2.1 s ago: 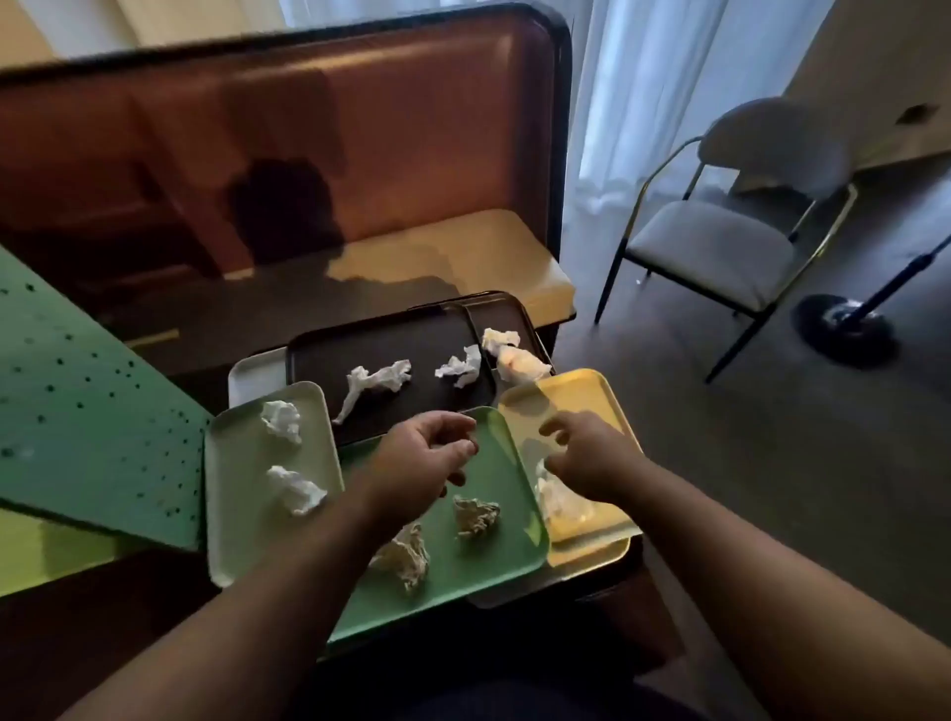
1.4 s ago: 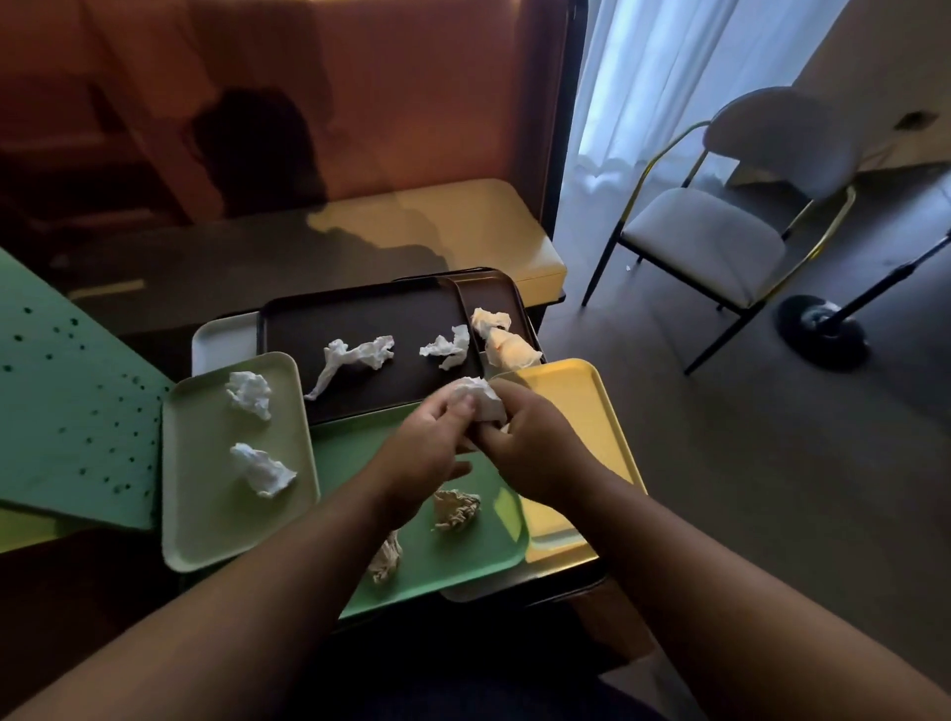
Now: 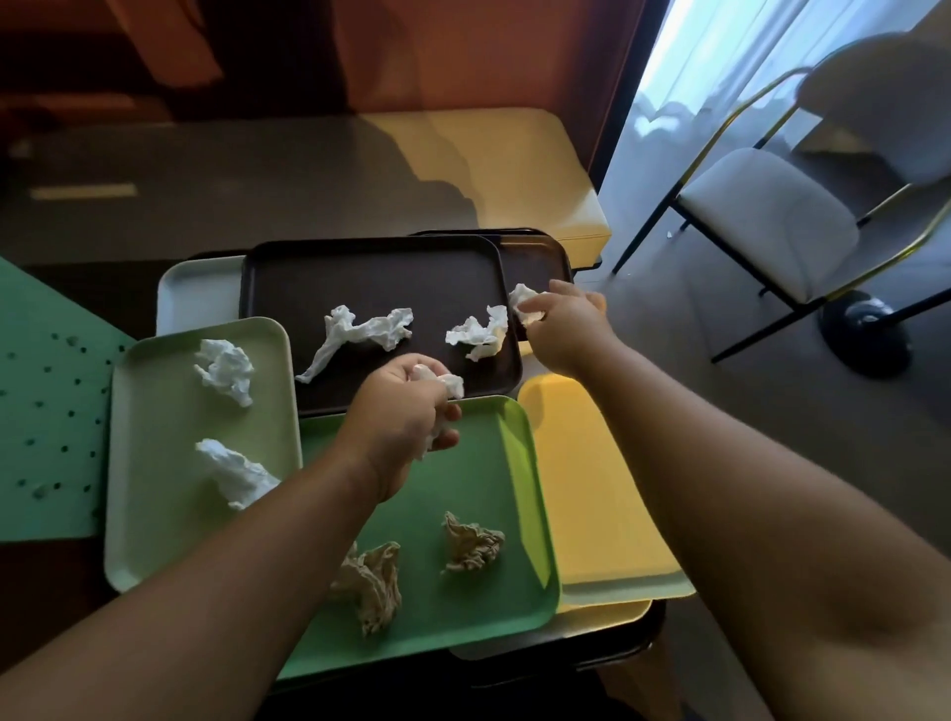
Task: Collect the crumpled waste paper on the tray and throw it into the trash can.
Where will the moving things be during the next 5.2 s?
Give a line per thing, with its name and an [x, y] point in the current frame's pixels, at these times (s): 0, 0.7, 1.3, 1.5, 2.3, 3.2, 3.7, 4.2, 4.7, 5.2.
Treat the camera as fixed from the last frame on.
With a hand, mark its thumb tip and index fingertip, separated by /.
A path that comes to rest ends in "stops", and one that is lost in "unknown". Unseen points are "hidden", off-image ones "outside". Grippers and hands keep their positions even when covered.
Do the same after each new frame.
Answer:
crumpled white paper wad: [438, 388] [414, 370] [392, 471] [409, 447] [286, 403] [93, 472] [71, 442] [119, 426] [129, 402] [208, 366]
long twisted white tissue: [357, 333] [357, 333] [357, 333] [357, 333] [357, 333] [357, 333] [357, 333] [357, 333] [357, 333] [325, 341]
small crumpled brown paper: [471, 544] [471, 544] [456, 424] [431, 416] hidden hidden hidden hidden hidden hidden
large crumpled brown paper: [370, 581] [370, 581] [370, 581] [370, 581] [370, 581] [224, 493] hidden hidden hidden hidden
oblong crumpled white tissue: [238, 474] [238, 474] [238, 474] [238, 474] [238, 474] [202, 450] [180, 436] hidden hidden hidden
round crumpled white tissue: [224, 370] [224, 370] [224, 370] [224, 370] [224, 370] [224, 370] [224, 370] [215, 373] [200, 387] hidden
left hand: [441, 386]/[451, 379] [446, 364]/[454, 375] [421, 385]/[414, 433] [422, 383]/[434, 412] [329, 378]/[351, 418] [159, 442]/[194, 463] [111, 423]/[118, 412] [134, 412]/[144, 390] [193, 373]/[185, 386] [275, 365]/[245, 366]
right hand: [541, 328]/[520, 305] [433, 470]/[420, 434] [444, 435]/[449, 435] [446, 423]/[408, 401] [341, 484]/[306, 442] [218, 515]/[157, 499] [212, 436]/[218, 437] [203, 394]/[178, 360] [215, 402]/[206, 376] [356, 342]/[350, 341]

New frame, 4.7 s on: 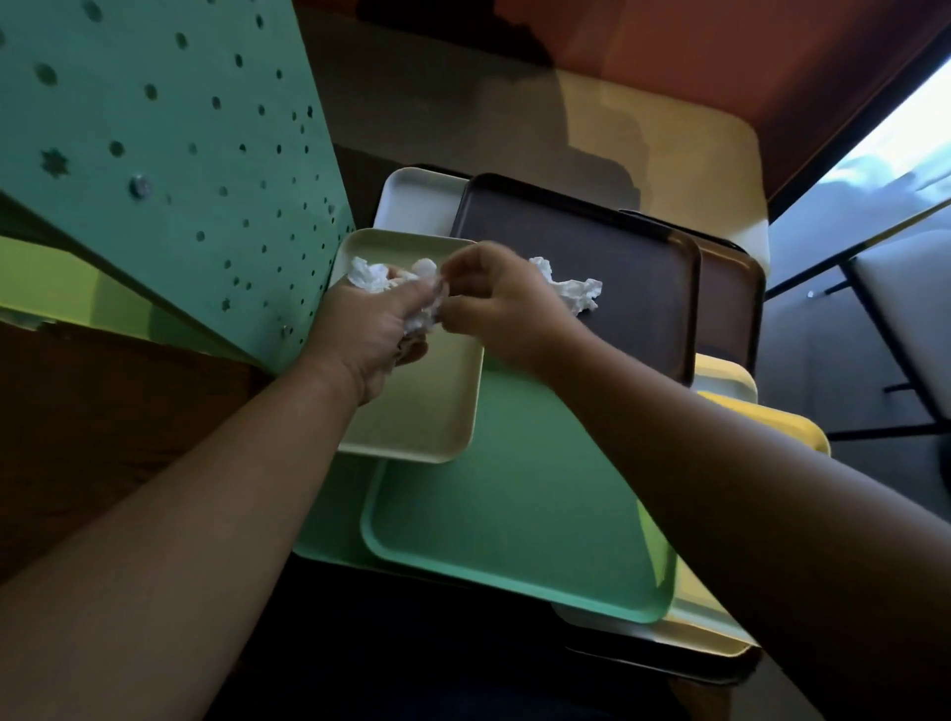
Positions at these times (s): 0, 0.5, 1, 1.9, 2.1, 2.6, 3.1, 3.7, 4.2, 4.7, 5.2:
crumpled white paper wad: [380, 282] [457, 275] [868, 408] outside outside outside outside outside hidden hidden hidden
long twisted white tissue: [569, 290] [544, 288] hidden hidden hidden hidden hidden hidden hidden hidden hidden
left hand: [440, 277]/[424, 285] [509, 295]/[487, 287] [906, 426]/[926, 451] outside outside outside outside outside outside outside outside
right hand: [443, 309]/[445, 283] [574, 299]/[567, 296] [906, 475]/[936, 471] outside outside outside outside outside outside outside outside

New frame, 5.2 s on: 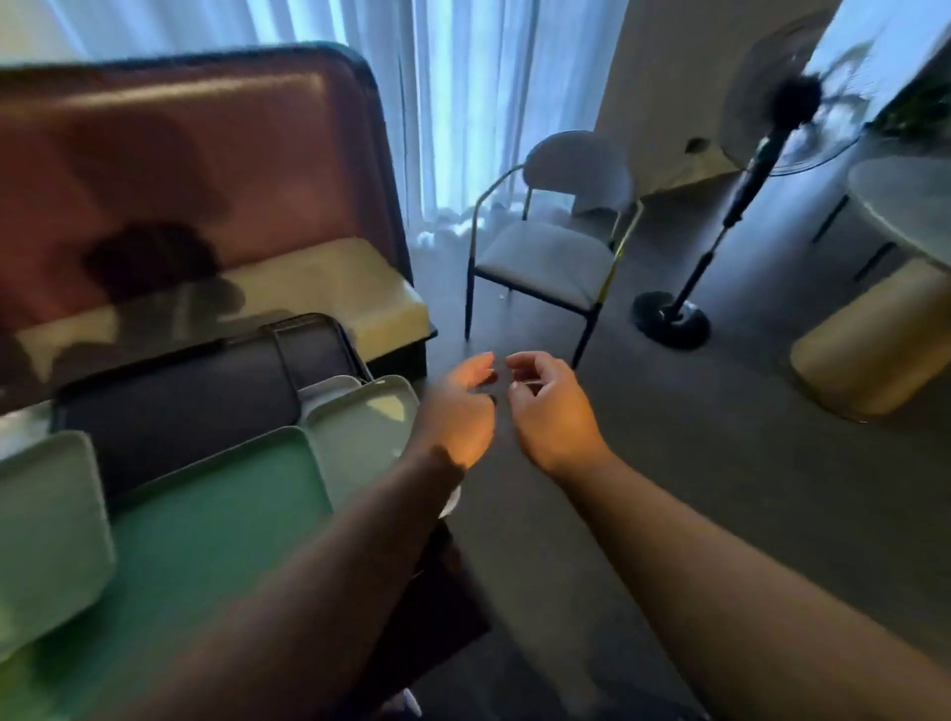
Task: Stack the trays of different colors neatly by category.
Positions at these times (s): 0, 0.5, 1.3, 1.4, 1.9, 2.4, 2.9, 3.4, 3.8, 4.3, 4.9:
small beige tray: [364, 439] [400, 468] [267, 411] [219, 439] [127, 518] [119, 528] [251, 556] [270, 564] [271, 578] [241, 435] [240, 429]
green tray: [201, 543] [201, 543] [201, 543] [201, 543] [201, 543] [201, 543] [201, 543] [201, 543] [188, 563] [154, 411] [166, 408]
left hand: [488, 412]/[492, 362] [354, 459]/[345, 432] [141, 469]/[138, 448] [73, 504]/[72, 479] outside outside [16, 537]/[24, 541] [38, 597]/[45, 576] [62, 608]/[9, 594] [55, 453]/[31, 446] [62, 434]/[61, 433]
right hand: [518, 382]/[508, 363] [423, 445]/[447, 417] [285, 381]/[271, 387] [230, 411]/[214, 417] [91, 498]/[82, 518] [81, 519]/[69, 502] [156, 463]/[169, 464] [245, 465]/[256, 432] [267, 498]/[313, 444] [242, 365]/[261, 323] [249, 358]/[271, 332]

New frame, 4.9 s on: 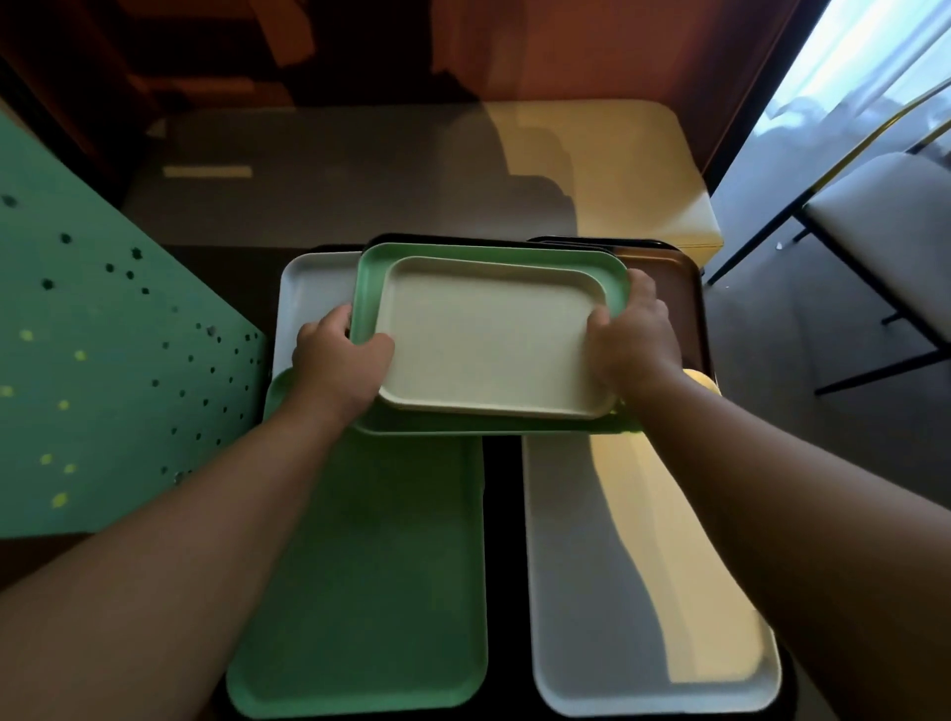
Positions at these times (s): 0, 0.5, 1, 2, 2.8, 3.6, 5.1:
small beige tray: [496, 337] [585, 368] [719, 559] [769, 587] [725, 570] [729, 508] [639, 468]
green tray: [495, 339] [554, 371] [660, 533] [694, 547] [661, 529] [666, 472] [597, 437]
dark brown tray: [490, 241] [538, 500] [615, 588] outside outside hidden hidden
white tray: [642, 543] [642, 543] [642, 543] [598, 545] [575, 512] hidden hidden
dark brown tray: [672, 305] [672, 305] [672, 305] [672, 305] [672, 305] [672, 305] [798, 392]
left hand: [387, 331]/[376, 316] [423, 359]/[432, 360] [526, 369]/[581, 389] [518, 561]/[505, 529] [541, 541]/[531, 526] [635, 447]/[593, 451] [567, 475]/[529, 426]
right hand: [602, 303]/[632, 269] [730, 373]/[720, 399] [786, 543]/[769, 501] [836, 543]/[810, 554] [791, 512]/[776, 532] [814, 457]/[789, 436] [818, 459]/[790, 444]

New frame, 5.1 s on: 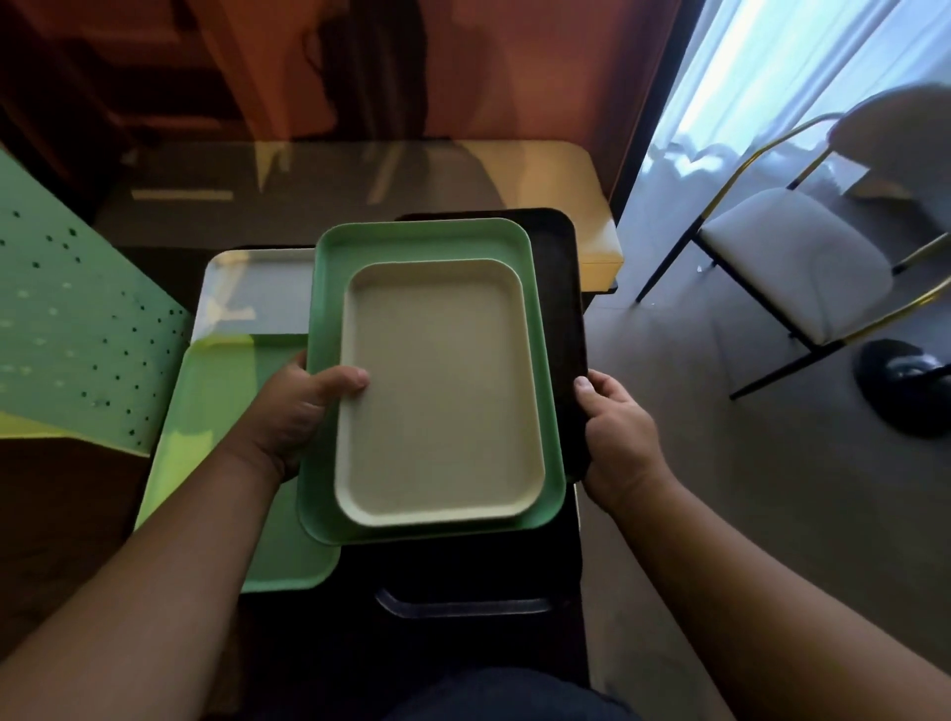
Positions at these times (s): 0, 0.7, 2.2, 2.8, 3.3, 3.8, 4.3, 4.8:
small beige tray: [440, 389] [370, 410] [325, 431] [324, 453] [332, 439] [309, 414] [312, 411] [356, 395]
green tray: [431, 379] [364, 402] [305, 421] [309, 447] [311, 429] [284, 397] [289, 398] [331, 392]
dark brown tray: [553, 334] [443, 322] hidden hidden hidden hidden hidden hidden
green tray: [238, 453] [238, 453] [229, 454] [227, 458] [200, 418] [233, 287] hidden hidden
white tray: [257, 293] [257, 293] [257, 293] [257, 293] [257, 293] [257, 293] [257, 293] [270, 341]
left hand: [364, 379]/[364, 361] [232, 341]/[262, 362] [170, 469]/[169, 468] [128, 506]/[138, 499] [100, 464]/[105, 430] [143, 388]/[211, 399] [144, 371]/[216, 408] [204, 457]/[207, 472]
right hand: [576, 385]/[563, 378] [478, 364]/[448, 390] [356, 419]/[373, 420] [362, 433]/[376, 441] [366, 416]/[382, 419] [383, 393]/[388, 379] [355, 397]/[385, 391] [386, 399]/[393, 398]

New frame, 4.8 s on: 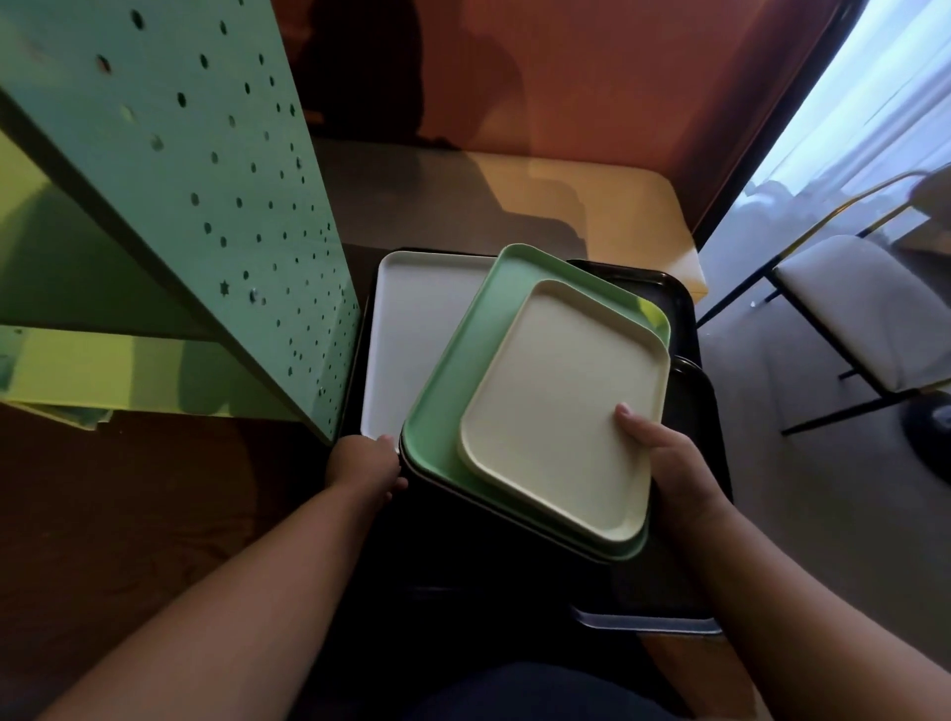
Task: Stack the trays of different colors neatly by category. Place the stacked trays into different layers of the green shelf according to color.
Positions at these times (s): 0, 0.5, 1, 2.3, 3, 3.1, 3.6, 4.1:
small beige tray: [566, 407] [563, 412] [601, 387] [795, 101] hidden hidden hidden hidden
green tray: [539, 401] [537, 405] [571, 377] [739, 127] hidden hidden hidden hidden
dark brown tray: [513, 519] [503, 515] [542, 493] [697, 299] hidden hidden hidden hidden
white tray: hidden hidden [543, 501] [694, 315] hidden hidden hidden hidden
white tray: [423, 342] [414, 364] [432, 389] [769, 406] hidden hidden hidden hidden
left hand: [392, 452]/[394, 467] [368, 459]/[377, 416] [405, 472]/[434, 416] [502, 62]/[616, 112] unknown
right hand: [618, 415]/[593, 413] [609, 416]/[586, 420] [652, 390]/[618, 395] [928, 90]/[868, 100] unknown

